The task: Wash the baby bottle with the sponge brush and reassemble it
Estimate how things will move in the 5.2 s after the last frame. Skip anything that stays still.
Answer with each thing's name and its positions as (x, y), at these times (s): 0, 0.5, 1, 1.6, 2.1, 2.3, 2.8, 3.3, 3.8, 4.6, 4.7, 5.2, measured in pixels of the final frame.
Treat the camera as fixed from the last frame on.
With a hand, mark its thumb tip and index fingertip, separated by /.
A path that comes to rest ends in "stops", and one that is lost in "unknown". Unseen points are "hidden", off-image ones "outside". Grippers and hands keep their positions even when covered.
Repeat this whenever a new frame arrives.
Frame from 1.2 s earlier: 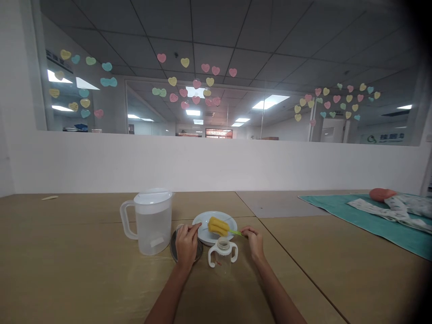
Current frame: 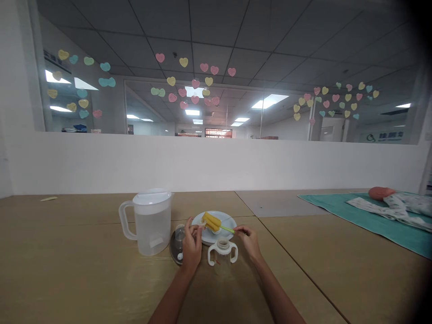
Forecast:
yellow sponge brush with green handle: (223, 228) (222, 231) (228, 222) (224, 226) (226, 223) (226, 224) (232, 221) (230, 228) (232, 225) (224, 235) (224, 236) (221, 231)
white screw collar ring: (215, 231) (215, 231) (215, 231) (215, 231) (215, 231) (215, 231) (215, 231) (215, 231) (215, 231) (206, 238) (206, 237) (204, 231)
clear silicone nipple with weighted straw: (201, 225) (196, 224) (200, 225) (198, 227) (197, 227) (197, 228) (182, 230) (182, 232) hidden hidden hidden hidden
left hand: (199, 228)/(192, 217) (197, 225)/(193, 222) (202, 227)/(200, 225) (199, 227)/(200, 228) (198, 227)/(200, 226) (197, 229)/(200, 226) (178, 238)/(183, 224) (177, 242)/(183, 227) (181, 236)/(189, 227) (200, 237)/(204, 235) (200, 237)/(204, 235) (203, 236)/(201, 227)
right hand: (236, 231)/(234, 230) (236, 232)/(234, 232) (241, 227)/(239, 226) (239, 228)/(236, 228) (241, 228)/(238, 227) (242, 228)/(239, 227) (247, 229)/(243, 227) (245, 230)/(240, 230) (245, 234)/(236, 228) (240, 234)/(235, 236) (239, 234)/(234, 236) (240, 233)/(234, 232)

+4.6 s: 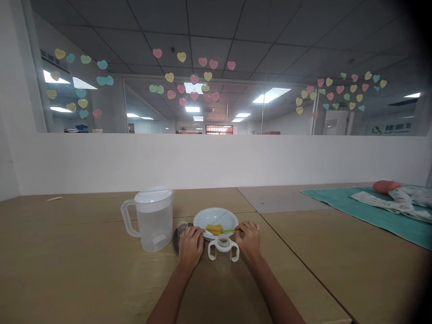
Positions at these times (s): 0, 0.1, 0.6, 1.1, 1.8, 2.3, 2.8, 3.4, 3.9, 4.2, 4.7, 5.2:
yellow sponge brush with green handle: (225, 231) (225, 232) (222, 227) (218, 229) (218, 228) (225, 222) (225, 223) (229, 219) stops
white screw collar ring: (207, 234) (207, 233) (205, 228) (196, 227) (196, 228) (184, 233) (183, 237) (181, 241) stops
left hand: (201, 234)/(206, 232) (202, 234)/(206, 231) (204, 232)/(203, 224) (193, 228)/(197, 220) (194, 224)/(195, 224) (185, 236)/(184, 224) (185, 239)/(184, 235) (217, 244)/(220, 234) (230, 249)/(228, 238) (232, 251)/(227, 241) (231, 251)/(229, 241) (229, 251)/(229, 237)
right hand: (241, 230)/(236, 232) (240, 230)/(235, 232) (241, 229)/(235, 228) (238, 229)/(233, 230) (238, 228)/(234, 230) (244, 227)/(239, 226) (244, 227)/(239, 226) (248, 225)/(242, 224) stops

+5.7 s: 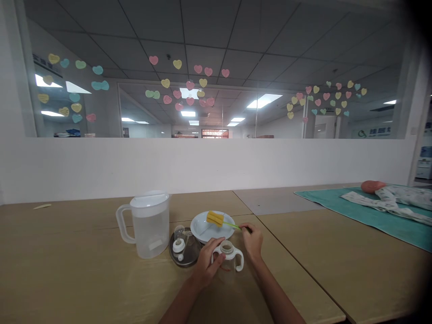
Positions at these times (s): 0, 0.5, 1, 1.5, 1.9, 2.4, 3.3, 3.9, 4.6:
yellow sponge brush with green handle: (226, 224) (226, 224) (226, 221) (227, 224) (223, 226) (222, 232) (250, 212) (237, 235) (237, 236)
clear baby bottle with white handles: (227, 257) (227, 257) (219, 252) (192, 235) (189, 234) (194, 236) (184, 232) (220, 253) (217, 252)
left hand: (225, 254)/(227, 239) (228, 260)/(225, 238) (224, 257)/(216, 235) (201, 232)/(190, 221) (198, 232)/(195, 221) (199, 239)/(207, 228) (193, 231)/(193, 220) (224, 258)/(218, 236) (206, 242)/(203, 229)
right hand: (244, 228)/(240, 228) (244, 228)/(239, 227) (244, 227)/(240, 225) (239, 226)/(237, 224) (242, 226)/(237, 227) (239, 232)/(233, 232) (259, 227)/(256, 221) (243, 240)/(237, 236) (243, 242)/(238, 237)

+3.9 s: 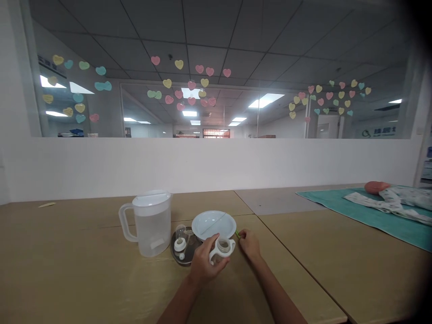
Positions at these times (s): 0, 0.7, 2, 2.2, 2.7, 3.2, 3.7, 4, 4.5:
clear silicone nipple with weighted straw: hidden hidden hidden hidden hidden (185, 218) (197, 228) (203, 232) (205, 234)
thin wire straw brush: (214, 223) (214, 223) (214, 223) (214, 223) (214, 223) (214, 223) (214, 223) (212, 220) (215, 214)
left hand: (225, 257)/(219, 236) (207, 241)/(204, 228) (190, 242)/(191, 243) (188, 241)/(191, 242) (189, 236)/(192, 236) (186, 225)/(186, 222) (198, 227)/(201, 224) (203, 234)/(207, 230) (205, 236)/(209, 233)
right hand: (244, 239)/(238, 235) (244, 242)/(239, 237) (241, 242)/(238, 237) (241, 242)/(238, 238) (241, 242)/(238, 238) (241, 242)/(238, 237) (244, 230)/(240, 223) (218, 220)/(213, 219) (220, 211)/(218, 210)

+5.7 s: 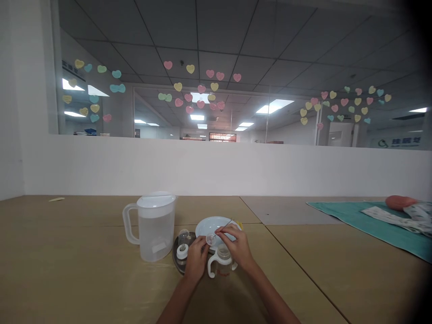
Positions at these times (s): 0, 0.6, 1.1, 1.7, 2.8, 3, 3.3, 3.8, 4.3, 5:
clear silicone nipple with weighted straw: (210, 240) (210, 239) (214, 239) (213, 236) (213, 240) (215, 241) (213, 242) (208, 241) (217, 242) (222, 237)
thin wire straw brush: (222, 229) (219, 233) (220, 233) (221, 234) (223, 237) (224, 237) (242, 227) (227, 235) (222, 236) (213, 239)
left hand: (211, 242)/(216, 241) (210, 240)/(215, 238) (214, 239)/(219, 238) (213, 237)/(217, 234) (213, 241)/(217, 240) (214, 242)/(218, 240) (211, 244)/(215, 243) (209, 242)/(212, 244) (215, 244)/(220, 245) (190, 239)/(193, 237)
right hand: (219, 233)/(216, 232) (214, 237)/(210, 237) (214, 237)/(212, 240) (216, 234)/(213, 235) (241, 233)/(238, 234) (245, 232)/(242, 233) (259, 221)/(259, 222) (240, 228)/(238, 226) (219, 241)/(216, 241) (228, 236)/(223, 239)

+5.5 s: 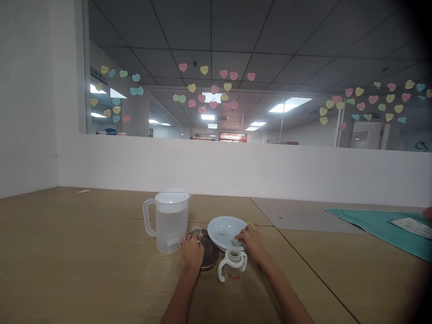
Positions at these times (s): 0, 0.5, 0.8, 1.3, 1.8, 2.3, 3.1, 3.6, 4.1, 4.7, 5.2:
white screw collar ring: (197, 242) (199, 233) (203, 231) (206, 230) (217, 229) (229, 237) (232, 237) (234, 235) (238, 233) (241, 237) (239, 241)
clear silicone nipple with weighted straw: (236, 240) (250, 213) (245, 218) (241, 228) (234, 234) (229, 236) (228, 237) (229, 235) (230, 231) (239, 227) (238, 232)
left hand: (196, 242)/(199, 240) (196, 231)/(199, 228) (200, 230)/(203, 227) (203, 231)/(205, 226) (212, 236)/(215, 231) (224, 245)/(229, 243) (220, 239)/(219, 240) (222, 242)/(224, 244) (222, 241)/(224, 234) (230, 250)/(233, 246) (232, 250)/(232, 244)
right hand: (240, 238)/(234, 241) (249, 217)/(246, 216) (246, 222)/(242, 220) (238, 232)/(236, 225) (230, 241)/(228, 231) (228, 247)/(226, 227) (235, 247)/(230, 228) (234, 246)/(233, 227) (236, 241)/(236, 224) (243, 239)/(240, 226) (241, 244)/(238, 232)

